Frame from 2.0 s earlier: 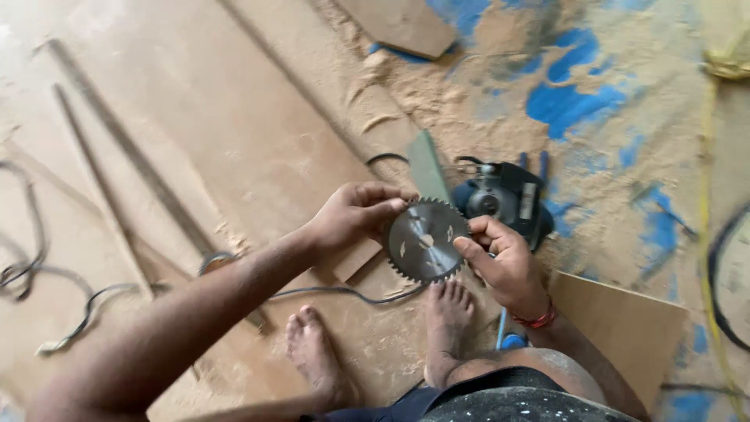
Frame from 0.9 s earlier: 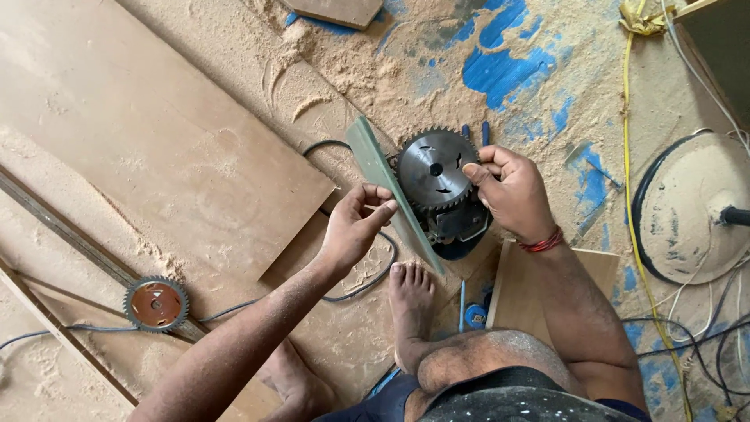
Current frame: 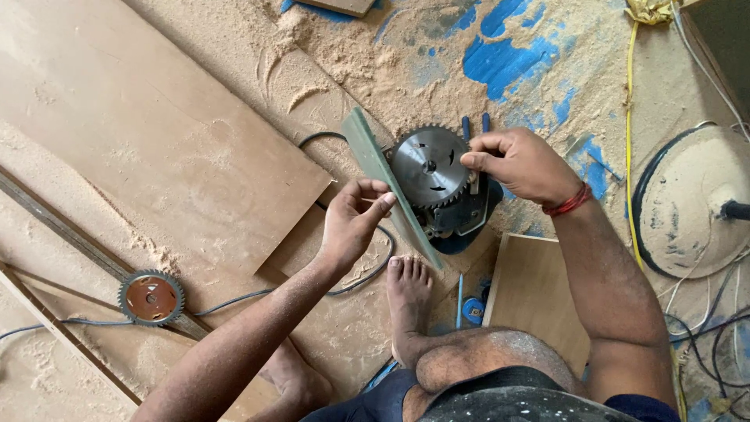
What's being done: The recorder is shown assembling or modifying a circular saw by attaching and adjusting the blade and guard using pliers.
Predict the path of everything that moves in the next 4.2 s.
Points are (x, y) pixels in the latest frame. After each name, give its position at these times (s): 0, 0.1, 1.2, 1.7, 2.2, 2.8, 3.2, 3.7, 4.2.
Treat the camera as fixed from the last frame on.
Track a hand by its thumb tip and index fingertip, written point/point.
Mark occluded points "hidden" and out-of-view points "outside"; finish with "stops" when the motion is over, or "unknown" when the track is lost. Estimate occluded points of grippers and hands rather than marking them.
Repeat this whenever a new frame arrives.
silver circular saw blade: (430, 166) (430, 167) (431, 175) (433, 178) (430, 179) (430, 183) stops
circular saw with green base plate: (431, 197) (431, 197) (447, 197) (460, 198) (459, 198) (458, 199) (459, 199) (452, 202) (444, 202)
left hand: (389, 198)/(386, 192) (381, 190)/(372, 179) (424, 140)/(422, 130) (426, 148)/(425, 139) (430, 151)/(435, 137) (425, 142)/(429, 139) (421, 145)/(424, 140) (428, 167)/(429, 146) (431, 175)/(434, 147)
right hand: (464, 158)/(470, 170) (463, 160)/(472, 171) (467, 167)/(468, 145) (477, 203)/(482, 177) (505, 171)/(493, 171) (464, 177)/(470, 162) (457, 195)/(467, 163) (454, 200)/(466, 170) (458, 201)/(465, 171)

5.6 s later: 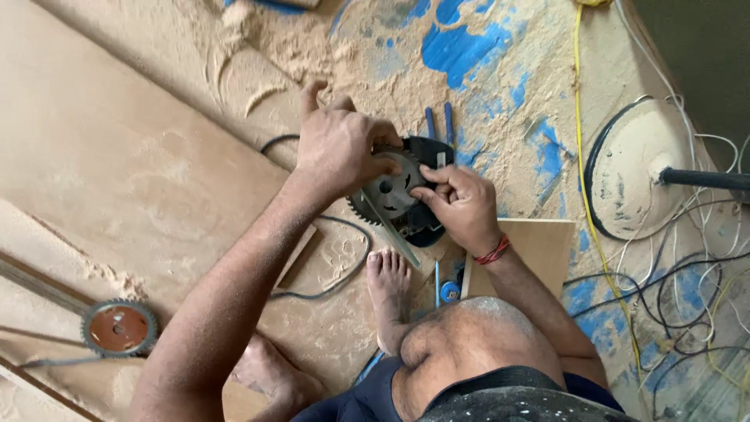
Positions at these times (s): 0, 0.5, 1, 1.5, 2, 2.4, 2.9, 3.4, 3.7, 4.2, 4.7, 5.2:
silver circular saw blade: (386, 186) (379, 195) (375, 199) (365, 206) (371, 203) (382, 200) (393, 198) (394, 200) (395, 199) (393, 199) (381, 188) (381, 188)
circular saw with green base plate: (405, 196) (403, 199) (397, 200) (393, 204) (400, 204) (400, 205) (400, 205) (401, 207) (401, 207) (401, 205) (383, 195) (383, 195)
left hand: (398, 173)/(392, 147) (395, 171)/(392, 151) (322, 175)/(310, 164) (333, 214)/(327, 221) (342, 216)/(336, 222) (335, 216)/(337, 210) (351, 225)/(350, 220) (339, 220)/(334, 210) (370, 179)/(363, 161) (375, 177)/(364, 161) (364, 164)/(365, 147) (325, 178)/(330, 164)
right hand: (415, 194)/(425, 180) (424, 185)/(428, 185) (428, 179)/(434, 157) (419, 169)/(420, 148) (414, 163)/(416, 152) (413, 163)/(415, 150) (414, 162)/(416, 150) (407, 194)/(416, 184) (401, 211)/(408, 190) (400, 209)/(408, 187) (425, 192)/(427, 182) (475, 190)/(474, 163)

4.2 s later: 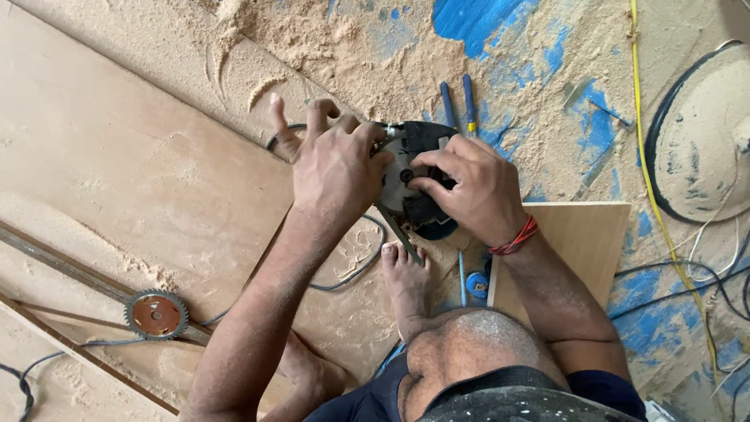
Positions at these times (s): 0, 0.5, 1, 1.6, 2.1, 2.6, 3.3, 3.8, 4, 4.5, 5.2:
silver circular saw blade: (404, 176) (388, 165) stops
circular saw with green base plate: (412, 183) (393, 172) stops
small black flange washer: hidden hidden (486, 152) (403, 171) (400, 167) (399, 167) (396, 164) (398, 164) (395, 164) hidden hidden
left hand: (386, 153)/(375, 136) (367, 141)/(368, 122) (325, 156)/(328, 142) (258, 105)/(263, 81) (217, 141)/(212, 130) (221, 141)/(217, 131) (219, 138)/(213, 127) (221, 136)/(216, 126) (221, 137)/(216, 126) (213, 136)/(205, 125) (187, 103)/(175, 87)
right hand: (412, 187)/(420, 164) (438, 169)/(441, 158) (494, 167)/(496, 135) (411, 170)/(414, 158) (408, 185)/(406, 171) (407, 181)/(398, 160) (417, 165)/(418, 156) (405, 176)/(396, 158) (403, 178)/(391, 154) (385, 160)/(377, 133) (417, 81)/(406, 52)

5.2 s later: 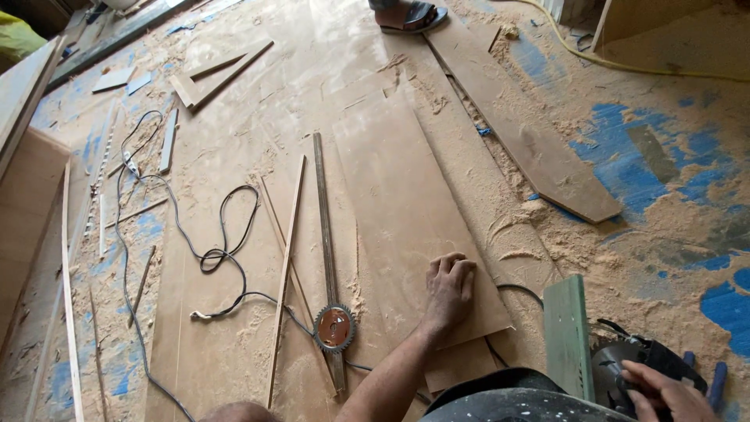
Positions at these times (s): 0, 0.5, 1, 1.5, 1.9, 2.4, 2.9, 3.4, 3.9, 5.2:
silver circular saw blade: (614, 370) (614, 370) (614, 370) (614, 370) (644, 382) outside outside outside outside outside
circular saw with green base plate: (615, 366) (615, 366) (615, 366) (615, 366) (629, 363) outside outside outside outside outside
blue and yellow handled pliers: (703, 377) (703, 377) (703, 377) (703, 377) (703, 377) (703, 377) (703, 377) outside outside outside
left hand: (471, 273)/(472, 263) (470, 270)/(471, 259) (469, 267)/(470, 257) (576, 342)/(587, 325) (627, 396)/(637, 386) outside outside outside outside outside
right hand: (627, 391)/(626, 362) (624, 383)/(635, 351) (635, 383)/(634, 341) (630, 381)/(641, 346) unknown

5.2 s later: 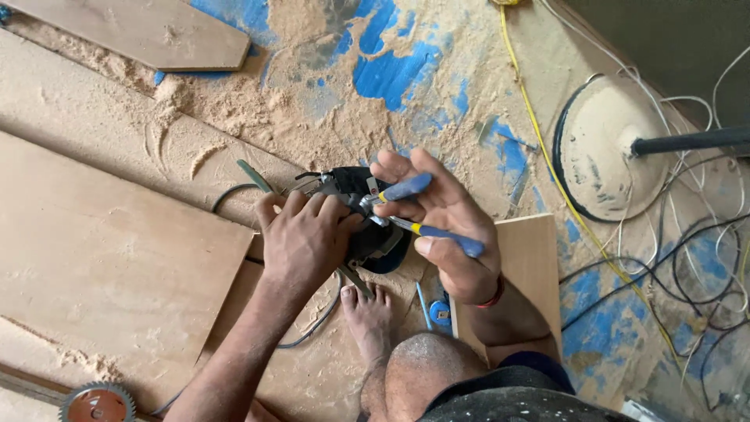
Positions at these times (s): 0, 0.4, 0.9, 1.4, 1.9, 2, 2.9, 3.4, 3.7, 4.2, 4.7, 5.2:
silver circular saw blade: (355, 211) (353, 220) (346, 225) (346, 225) (346, 225) (346, 225) (346, 225) (346, 225) (346, 233) (350, 227) (352, 220) (346, 224)
blue and yellow handled pliers: (408, 211) hidden hidden hidden (173, 356) (172, 352) (214, 321) (168, 341) (118, 389) (184, 327) (180, 333) (316, 257)
left hand: (356, 221)/(334, 218) (356, 223)/(337, 223) (289, 198)/(245, 159) (344, 201)/(331, 158) (360, 198)/(359, 194) (363, 199)/(361, 195) (379, 212)/(370, 192) (329, 243)/(324, 235) (331, 237)/(335, 240) (340, 239)/(341, 234) (343, 236)/(343, 231) (342, 242)/(327, 228)
right hand: (424, 238)/(416, 150) (418, 248)/(417, 157) (422, 250)/(420, 157) (408, 267)/(444, 150) (410, 274)/(464, 190) (406, 274)/(449, 190) (404, 273)/(419, 151) (405, 275)/(409, 160) (422, 290)/(382, 220) (416, 311)/(408, 195) (419, 299)/(389, 218) (440, 210)/(451, 149)

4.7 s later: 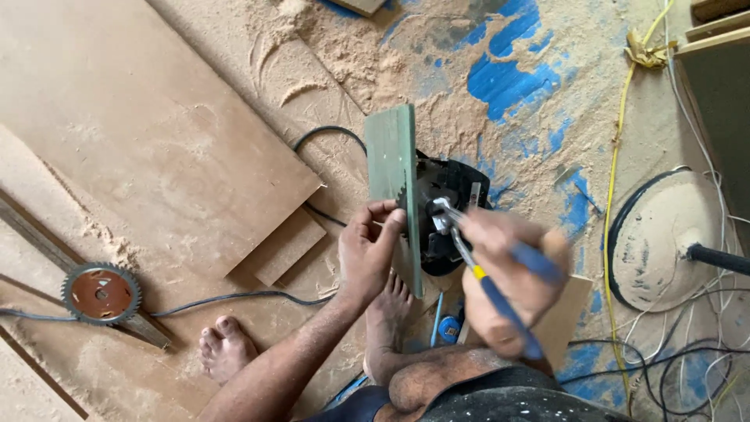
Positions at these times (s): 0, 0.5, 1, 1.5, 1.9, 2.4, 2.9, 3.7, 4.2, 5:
silver circular saw blade: (424, 206) (426, 208) (429, 204) (431, 200) (433, 197) (431, 196) (430, 198) (433, 195) (430, 187) (424, 186)
circular saw with green base plate: (429, 210) (428, 209) (427, 202) (427, 202) (427, 202) (427, 190) (423, 186) (426, 187) (421, 177) (414, 177)
blue and yellow handled pliers: (483, 252) (507, 240) (487, 218) (488, 215) (499, 211) (492, 212) (486, 213) (481, 211) (478, 207) (472, 203)
left hand: (400, 216)/(396, 211) (405, 221)/(394, 201) (467, 203)/(477, 179) (470, 205)/(481, 178) (399, 199)/(391, 196) (407, 203)/(401, 208) (405, 205)/(402, 211) (406, 206)/(402, 201) (401, 200)/(399, 194) (400, 200)/(397, 195)
right hand: (516, 318)/(533, 229) (539, 243)/(584, 195) (501, 255)/(565, 173) (529, 283)/(549, 157) (539, 274)/(543, 171) (532, 275)/(554, 177) (517, 282)/(541, 198) (515, 270)/(564, 177) (508, 266)/(566, 181) (501, 257)/(533, 173)

